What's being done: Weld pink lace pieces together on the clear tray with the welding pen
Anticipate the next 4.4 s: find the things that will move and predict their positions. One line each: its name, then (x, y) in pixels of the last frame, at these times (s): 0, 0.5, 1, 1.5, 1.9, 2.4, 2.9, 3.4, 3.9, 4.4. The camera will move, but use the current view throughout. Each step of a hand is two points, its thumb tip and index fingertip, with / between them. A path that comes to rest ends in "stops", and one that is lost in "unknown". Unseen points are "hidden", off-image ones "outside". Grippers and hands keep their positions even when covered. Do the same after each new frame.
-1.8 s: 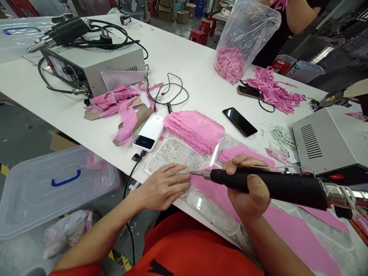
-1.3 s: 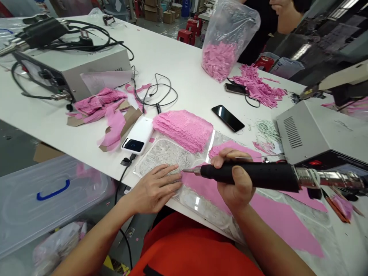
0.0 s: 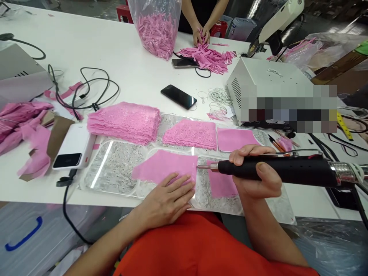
black welding pen: (282, 170) (278, 168) (283, 175) (328, 182) outside (317, 182) (300, 177) (354, 178) (366, 184) (367, 183)
left hand: (190, 204)/(196, 194) (188, 203)/(196, 194) (187, 203)/(196, 194) (187, 200)/(198, 191) (219, 191)/(224, 184) (219, 192)/(221, 182) (220, 194)/(220, 181) (215, 191)/(220, 181) stops
right hand: (258, 164)/(253, 156) (255, 161)/(250, 157) (259, 173)/(252, 163) (301, 174)/(292, 163) (348, 181)/(345, 171) (286, 166)/(289, 160) (272, 163)/(275, 158) (324, 166)/(322, 158) (336, 169)/(335, 164) (333, 167)/(333, 164)

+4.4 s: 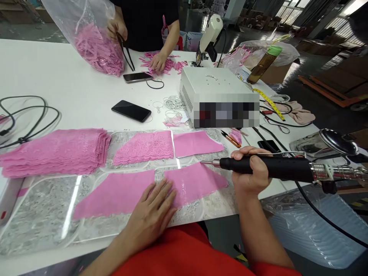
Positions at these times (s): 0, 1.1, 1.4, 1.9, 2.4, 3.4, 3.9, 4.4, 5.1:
black welding pen: (271, 168) (325, 194) (313, 189) (304, 186) (294, 177) (267, 169) (254, 167) (240, 170) (235, 173)
left hand: (171, 206)/(177, 193) (171, 208)/(180, 195) (172, 208)/(179, 195) (173, 208)/(180, 196) (173, 208)/(179, 197) (173, 211)/(178, 196) (174, 212)/(177, 197) (175, 215)/(177, 200) (175, 218)/(175, 207)
right hand: (250, 159)/(251, 156) (294, 182)/(292, 177) (287, 180)/(285, 172) (278, 176)/(277, 170) (265, 170)/(266, 162) (245, 163)/(245, 156) (233, 162)/(232, 157) (220, 165)/(219, 159) (215, 169)/(213, 162)

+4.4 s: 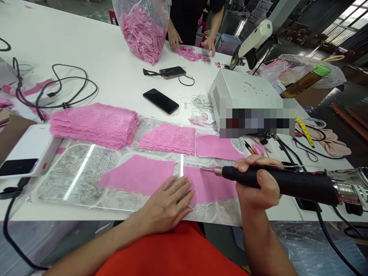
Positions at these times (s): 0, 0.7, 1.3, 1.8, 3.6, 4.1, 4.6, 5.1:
black welding pen: (285, 182) (280, 185) (264, 186) (262, 185) hidden hidden (279, 221) (279, 221)
pink lace piece with lining: (211, 186) (211, 186) (211, 186) (211, 186) (211, 186) (205, 173) (172, 170) (146, 180)
left hand: (192, 208)/(194, 194) (192, 211)/(192, 200) (192, 221)/(191, 206) (192, 222)/(191, 207) (211, 230)/(206, 224) (242, 194)/(237, 198) (156, 154)/(156, 156) (108, 182)/(111, 183)
right hand: (259, 172)/(258, 166) (254, 175)/(253, 167) (240, 181)/(239, 171) (236, 179)/(236, 173) unknown

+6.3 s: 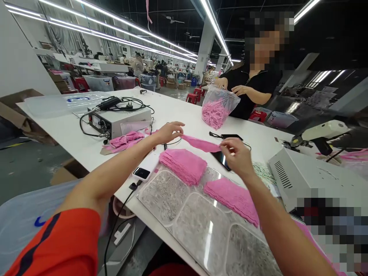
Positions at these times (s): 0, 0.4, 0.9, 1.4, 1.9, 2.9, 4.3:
pink lace piece with lining: (201, 143) (187, 161) (183, 156) stops
pink lace piece: (233, 195) (233, 195) (229, 190) (229, 188) (214, 210) (208, 218) (208, 218)
left hand: (182, 136)/(182, 138) (175, 157)/(177, 157) (212, 183)/(209, 187) (216, 179)/(216, 184) (187, 202)/(183, 207) (210, 184)/(206, 187) (212, 182)/(208, 185)
right hand: (220, 149)/(219, 151) (214, 181)/(210, 176) (237, 203)/(233, 198) (232, 198)/(233, 191) (237, 235)/(226, 230) (236, 203)/(229, 199) (217, 186)/(213, 187)

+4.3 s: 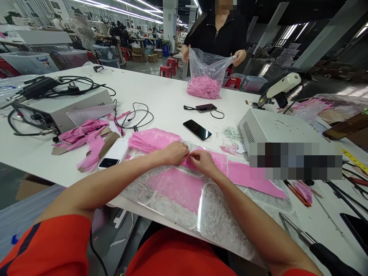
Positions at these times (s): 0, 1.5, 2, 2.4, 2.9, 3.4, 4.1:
pink lace piece: (207, 159) (203, 161) (202, 161) (200, 160) (226, 152) (237, 209) (233, 211)
left hand: (186, 156)/(183, 159) (185, 154)/(184, 156) (187, 156)/(185, 158) (190, 162)/(185, 161) (220, 160)/(217, 162) (227, 210)/(221, 208) (232, 171)/(230, 176)
right hand: (191, 157)/(188, 159) (192, 155)/(195, 161) (192, 154)/(194, 158) (201, 146)/(201, 150) (248, 144)/(244, 146) (283, 215)/(281, 218) (265, 189)/(259, 188)

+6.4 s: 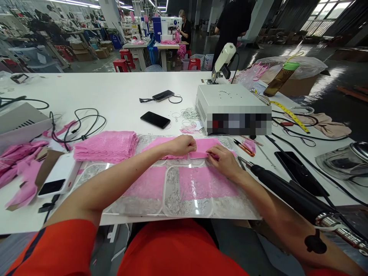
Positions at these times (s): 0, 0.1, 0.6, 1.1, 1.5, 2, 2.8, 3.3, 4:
plain pink fabric piece: (204, 147) (204, 147) (201, 150) (145, 174) (135, 184) (143, 185) stops
plain pink fabric piece: hidden hidden hidden (199, 152) (199, 152) (199, 152) (192, 149) (191, 151) (184, 148)
left hand: (192, 149)/(192, 153) (192, 149)/(191, 153) (180, 160)/(179, 164) (151, 155)/(158, 170) (138, 179)/(138, 179) (160, 168)/(164, 169) (187, 150)/(198, 146) (189, 153)/(196, 157) (181, 157)/(169, 160)
right hand: (209, 154)/(206, 155) (209, 154)/(206, 155) (218, 157)/(212, 156) (154, 172)/(148, 177) (163, 164)/(157, 163) (189, 162)/(188, 163) (195, 143)/(196, 147) (194, 147)/(191, 147) (196, 150)/(196, 153)

